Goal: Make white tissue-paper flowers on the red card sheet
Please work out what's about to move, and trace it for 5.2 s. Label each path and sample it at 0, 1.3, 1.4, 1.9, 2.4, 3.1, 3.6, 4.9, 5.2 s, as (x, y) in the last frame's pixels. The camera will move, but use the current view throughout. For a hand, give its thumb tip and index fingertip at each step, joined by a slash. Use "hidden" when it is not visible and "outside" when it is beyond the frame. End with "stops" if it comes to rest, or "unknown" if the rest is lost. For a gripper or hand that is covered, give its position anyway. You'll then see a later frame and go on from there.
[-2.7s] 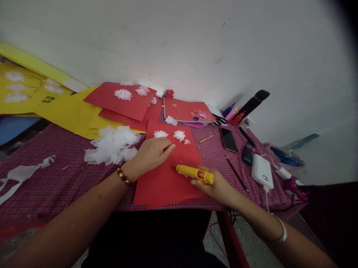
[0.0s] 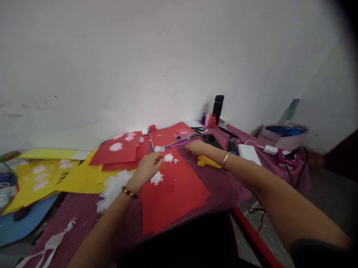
folded white tissue petal: hidden (156, 163) (156, 163) (158, 163) (158, 164) (158, 163) (159, 163) (169, 157) (168, 159)
left hand: (161, 160)/(164, 159) (157, 161)/(158, 164) (157, 161)/(158, 165) (158, 162)/(159, 166) (158, 162)/(159, 165) (161, 165)/(160, 162) (161, 165)/(160, 162) (163, 164)/(165, 160) (167, 168)/(168, 158)
right hand: (190, 150)/(189, 150) (179, 146)/(173, 149) (179, 146)/(173, 149) (177, 148)/(172, 150) (176, 150)/(170, 153) (175, 150)/(170, 153) (174, 151)/(169, 155) (171, 152)/(170, 155) (168, 154)/(170, 158)

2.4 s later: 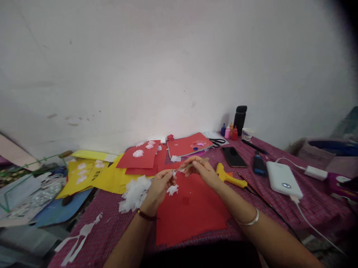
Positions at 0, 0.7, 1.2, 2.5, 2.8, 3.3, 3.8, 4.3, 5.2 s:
flat wooden stick: (194, 165) (193, 164) (192, 164) (196, 162) (192, 162) (183, 173) (179, 175) (191, 167) (188, 169)
folded white tissue petal: (174, 173) (174, 173) (175, 172) (185, 168) (184, 170) (184, 192) (184, 194) stops
left hand: (174, 172)/(175, 175) (177, 175)/(176, 172) (177, 175)/(176, 172) (178, 175)/(181, 170) (182, 179)/(184, 169) (173, 173)/(174, 167) (177, 176)/(180, 174) (150, 164)/(152, 167) (147, 193)/(157, 186)
right hand: (192, 162)/(186, 164) (191, 162)/(186, 164) (190, 163)/(185, 166) (187, 164)/(186, 166) (184, 165)/(186, 169) (180, 177)/(184, 181) (177, 182)/(179, 186) (187, 164)/(188, 169) (185, 166)/(183, 173)

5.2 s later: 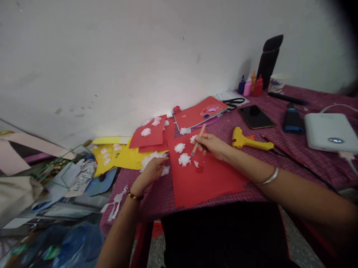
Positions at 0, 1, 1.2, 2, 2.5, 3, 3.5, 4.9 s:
flat wooden stick: (199, 139) (198, 139) (198, 139) (186, 149) (192, 144) (187, 158) (185, 165) (192, 150)
folded white tissue petal: hidden hidden (168, 156) (171, 157) (169, 163) (169, 164) (169, 165) (177, 160)
left hand: (161, 167)/(169, 160) (163, 154)/(165, 154) (163, 153)/(163, 153) (168, 158)/(167, 158) (166, 160)/(166, 160) (173, 171)/(176, 172) (166, 164)/(168, 165) (175, 163)/(175, 157)
right hand: (194, 137)/(193, 144) (193, 134)/(192, 142) (193, 136)/(191, 142) (181, 154)/(179, 158) (186, 147)/(183, 150) (182, 162)/(184, 167) (181, 167)/(182, 176) (186, 153)/(186, 160)

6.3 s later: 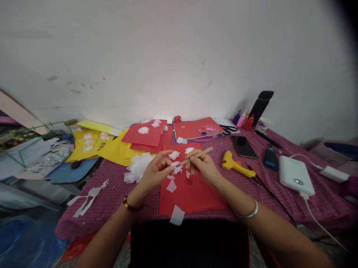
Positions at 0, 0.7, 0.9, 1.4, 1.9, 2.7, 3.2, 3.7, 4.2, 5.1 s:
flat wooden stick: (197, 156) (192, 158) (192, 159) (192, 158) (192, 155) (190, 158) (190, 157) (189, 159) stops
folded white tissue petal: (176, 165) (178, 173) (180, 173) (179, 171) (178, 167) (182, 178) stops
white tissue square: (177, 216) (177, 216) (177, 216) (177, 216) (177, 216) (177, 216) (177, 216) (177, 216) (179, 222) (175, 230)
left hand: (175, 167)/(173, 153) (182, 178)/(183, 162) (182, 181)/(185, 166) (182, 179)/(185, 166) (180, 172)/(180, 164) (176, 195)/(176, 190) (171, 193)/(173, 195) (176, 201)/(176, 202) (187, 210)/(186, 206) (168, 183)/(169, 179)
right hand: (188, 157)/(187, 159) (192, 154)/(191, 157) (188, 158)/(193, 164) (184, 163)/(186, 166) (185, 160)/(183, 165) (182, 163)/(185, 168) (182, 163)/(185, 168) (182, 164)/(184, 168) (182, 165)/(184, 172) (182, 167)/(182, 173)

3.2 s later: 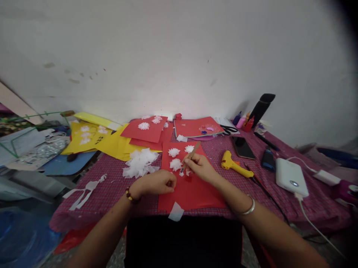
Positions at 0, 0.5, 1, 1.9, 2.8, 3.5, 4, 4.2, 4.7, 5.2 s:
flat wooden stick: (191, 155) (190, 157) (190, 157) (189, 158) (190, 159) (189, 161) (188, 161) stops
white tissue square: (176, 212) (176, 212) (178, 218) (173, 226) stops
left hand: (170, 190)/(173, 191) (175, 197)/(175, 198) (186, 206)/(185, 203) (168, 180)/(169, 176) (161, 171)/(159, 172) (163, 167)/(161, 169) stops
right hand: (184, 160)/(186, 166) (183, 161)/(185, 166) (183, 162)/(185, 169) (183, 164)/(183, 170) (183, 166)/(182, 170) (182, 167)/(181, 171) (182, 168)/(180, 172) (181, 168)/(180, 173) stops

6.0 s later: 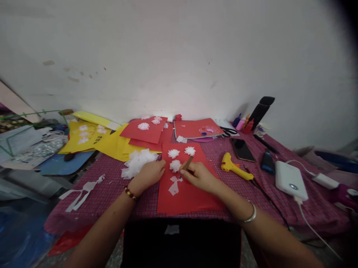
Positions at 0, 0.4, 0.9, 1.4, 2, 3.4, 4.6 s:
flat wooden stick: (187, 165) (186, 165) (186, 165) (192, 159) (194, 156) (194, 156) (190, 157)
folded white tissue petal: (181, 179) (180, 180) (180, 180) (182, 176) (182, 168) (189, 172) (188, 174)
left hand: (163, 167)/(162, 171) (163, 168)/(162, 171) (163, 168)/(162, 170) (164, 167)/(162, 171) (172, 165)/(173, 164) (181, 172)/(183, 176) (181, 164)/(180, 167)
right hand: (181, 172)/(180, 177) (181, 172)/(180, 178) (181, 173)/(182, 178) (185, 165)/(186, 171) (188, 158)/(188, 164) (191, 162)/(191, 166) (188, 165)/(189, 169)

